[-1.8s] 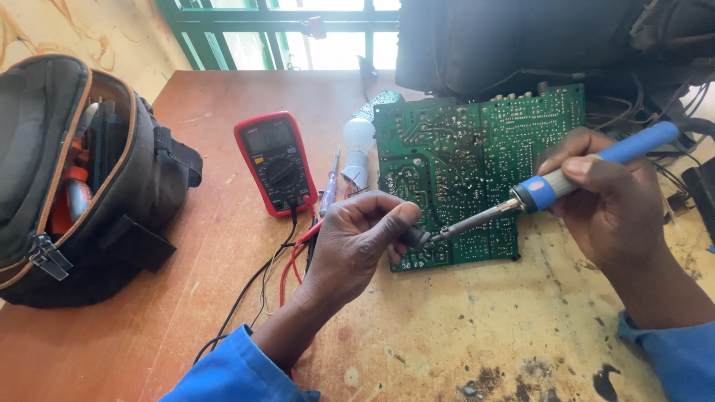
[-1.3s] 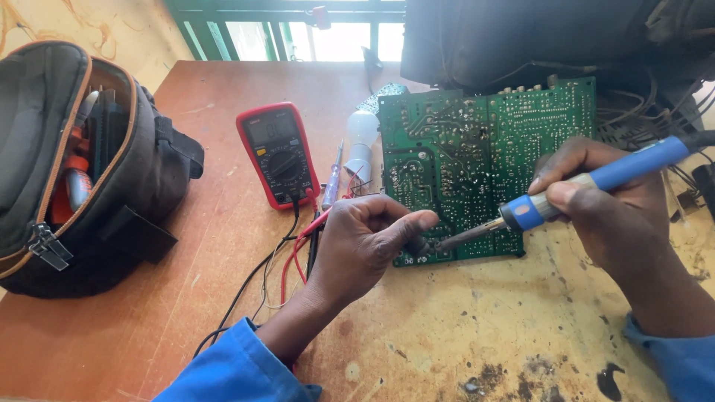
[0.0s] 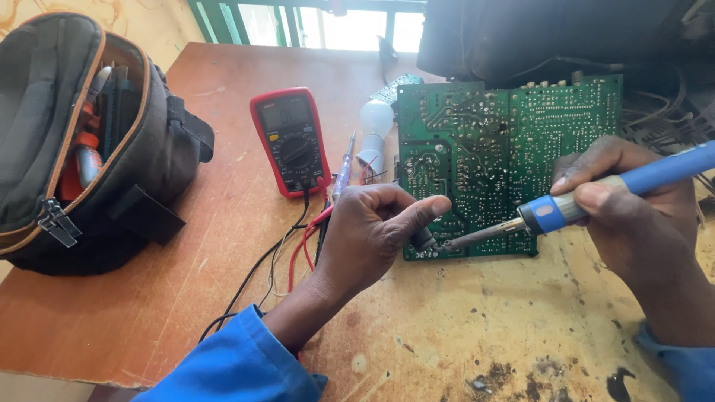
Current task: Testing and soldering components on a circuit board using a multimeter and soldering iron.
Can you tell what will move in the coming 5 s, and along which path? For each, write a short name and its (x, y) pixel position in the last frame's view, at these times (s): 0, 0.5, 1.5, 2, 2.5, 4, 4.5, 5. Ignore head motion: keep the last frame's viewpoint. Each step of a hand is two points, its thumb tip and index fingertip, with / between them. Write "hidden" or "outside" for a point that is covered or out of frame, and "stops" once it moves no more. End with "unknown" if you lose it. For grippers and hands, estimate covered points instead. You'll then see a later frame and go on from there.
blue soldering iron: (570, 207) (567, 206) (571, 201) (570, 199) (565, 207) (559, 201) (551, 204) (563, 200)
small black cylindrical capacitor: (423, 240) (422, 240) (423, 239) (423, 239) (422, 230) (418, 237) (416, 235) (409, 235)
left hand: (447, 202)/(425, 237) (445, 203)/(419, 237) (444, 202)/(425, 234) (445, 206)/(429, 231) (439, 200)/(428, 223) (438, 198)/(421, 232) (430, 194)/(415, 229) (431, 189)/(414, 234)
right hand: (580, 188)/(563, 192) (576, 188)/(561, 192) (581, 181)/(566, 188) (581, 181)/(561, 191) (572, 188)/(559, 194) (570, 184)/(555, 188) (561, 188)/(546, 195) (577, 183)/(561, 186)

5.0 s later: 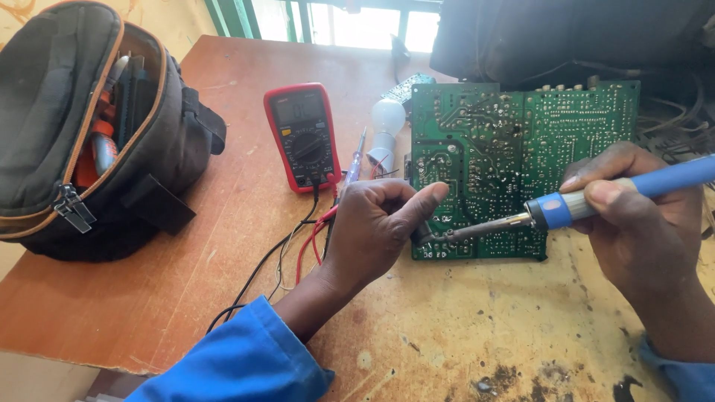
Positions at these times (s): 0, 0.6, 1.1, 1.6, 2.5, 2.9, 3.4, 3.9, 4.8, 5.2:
blue soldering iron: (578, 204) (570, 209) (564, 214) (560, 210) (565, 209) (557, 218) (563, 212) (561, 217) (563, 210) (566, 213)
right hand: (593, 187)/(575, 190) (581, 190)/(564, 193) (569, 202)/(559, 205) (569, 195)/(559, 200) (575, 194)/(559, 198) (558, 207)/(547, 211) (575, 199)/(556, 203) (569, 204)/(552, 209) (576, 198)/(559, 199) (578, 198)/(564, 202)

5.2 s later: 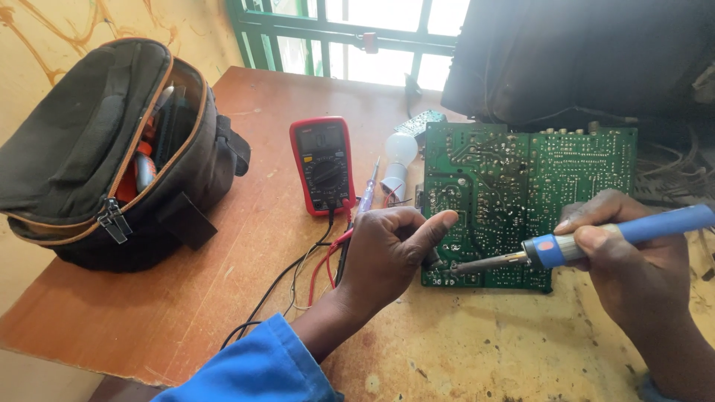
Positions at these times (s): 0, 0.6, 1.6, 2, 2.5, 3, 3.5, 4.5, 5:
blue soldering iron: (571, 246) (570, 248) (562, 257) (567, 249) (564, 250) (572, 252) outside outside outside
small black cylindrical capacitor: (431, 258) (430, 261) (430, 263) (429, 265) (431, 271) (428, 257) (484, 262) (699, 303) outside
left hand: (454, 216)/(427, 261) (456, 219)/(430, 263) (457, 223)/(427, 263) (457, 223)/(424, 264) (463, 232)/(423, 264) (446, 216)/(411, 252) (507, 274)/(489, 256) (690, 311)/(706, 279) (702, 329)/(706, 280)
right hand: (582, 233)/(568, 236) (582, 233)/(565, 236) (559, 248)/(552, 250) (578, 236)/(566, 237) (575, 236)/(560, 240) (579, 239)/(564, 243) outside outside outside

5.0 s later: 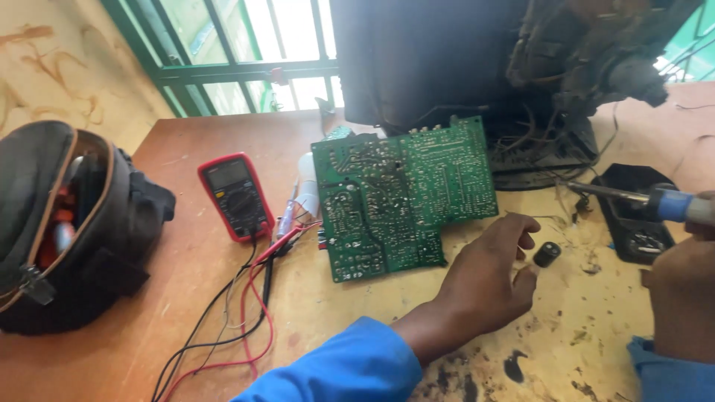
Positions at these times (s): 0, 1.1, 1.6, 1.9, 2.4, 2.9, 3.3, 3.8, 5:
blue soldering iron: (676, 207) (504, 230) (452, 221) stops
left hand: (534, 267)/(535, 227) (301, 213)/(307, 213) (312, 212)/(310, 211) stops
right hand: (713, 213)/(695, 206) (517, 229)/(509, 216) (458, 213)/(454, 205) (455, 210)/(452, 207) (450, 212)/(445, 209) (452, 211)/(449, 207) (448, 212)/(445, 209) (451, 210)/(448, 206) (455, 210)/(451, 205)

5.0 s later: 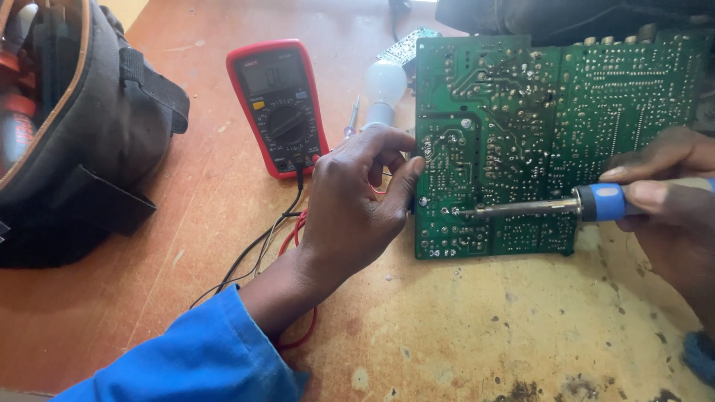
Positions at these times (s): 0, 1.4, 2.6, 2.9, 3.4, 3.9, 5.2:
blue soldering iron: (613, 201) (613, 228) (579, 234) (579, 235) (582, 233) (582, 236) (592, 237)
right hand: (636, 190)/(626, 181) (635, 214)/(617, 205) (584, 221)/(572, 224) (581, 223)/(570, 226) (588, 220)/(572, 219) (587, 224)/(577, 224) (598, 225)/(582, 228)

